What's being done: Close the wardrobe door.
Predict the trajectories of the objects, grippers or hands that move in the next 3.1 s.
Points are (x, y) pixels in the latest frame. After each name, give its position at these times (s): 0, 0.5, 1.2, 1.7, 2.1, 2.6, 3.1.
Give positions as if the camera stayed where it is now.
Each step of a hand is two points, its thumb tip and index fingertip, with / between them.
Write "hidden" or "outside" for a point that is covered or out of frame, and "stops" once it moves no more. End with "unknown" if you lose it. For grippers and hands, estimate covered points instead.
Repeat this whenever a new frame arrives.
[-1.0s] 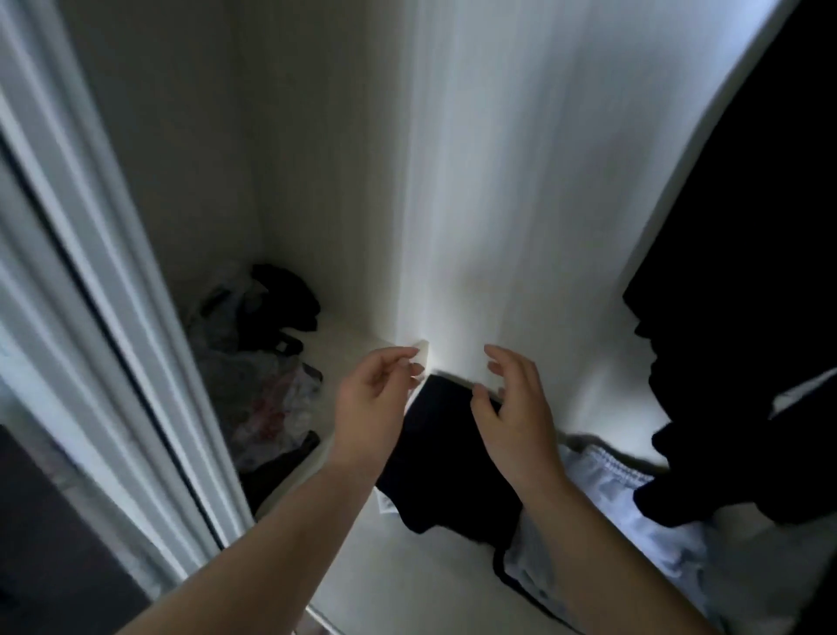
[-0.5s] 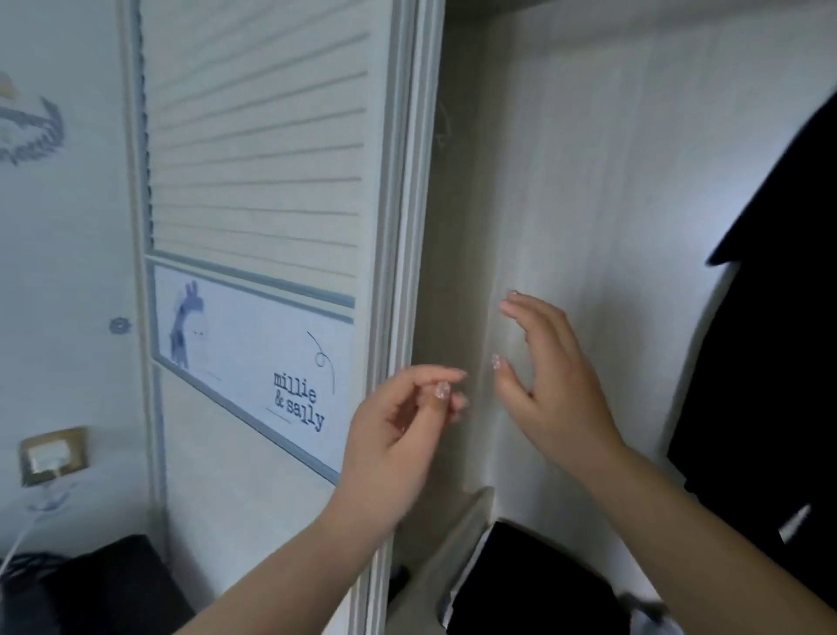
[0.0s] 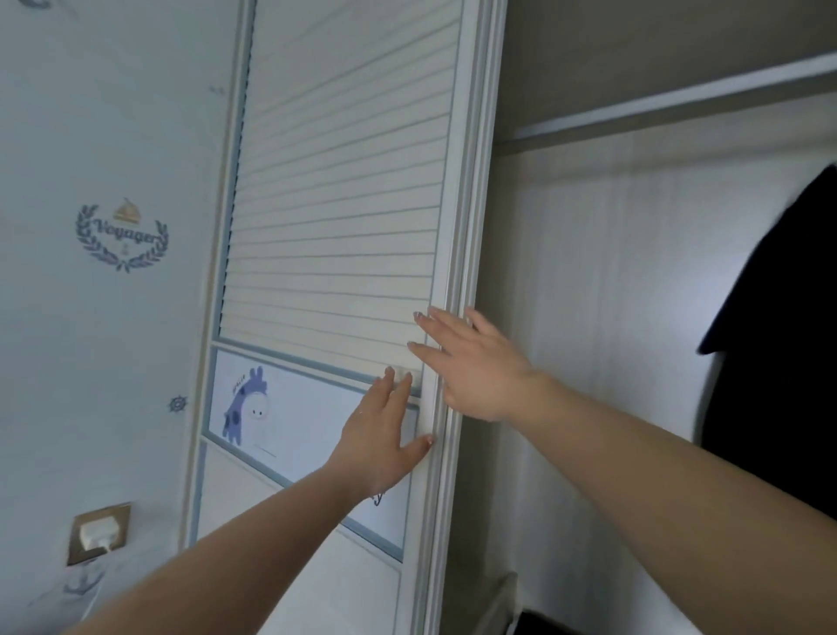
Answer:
white louvered sliding wardrobe door with giraffe panel: (324, 312) (325, 303) (385, 301) (469, 311) (573, 326) (672, 339) (703, 345)
left hand: (436, 426)/(406, 364) (447, 442)/(422, 380) (579, 478)/(534, 437) (836, 579)/(736, 484) outside outside outside
right hand: (440, 375)/(408, 330) (458, 378)/(422, 341) (592, 409)/(548, 358) outside/(760, 390) outside outside outside

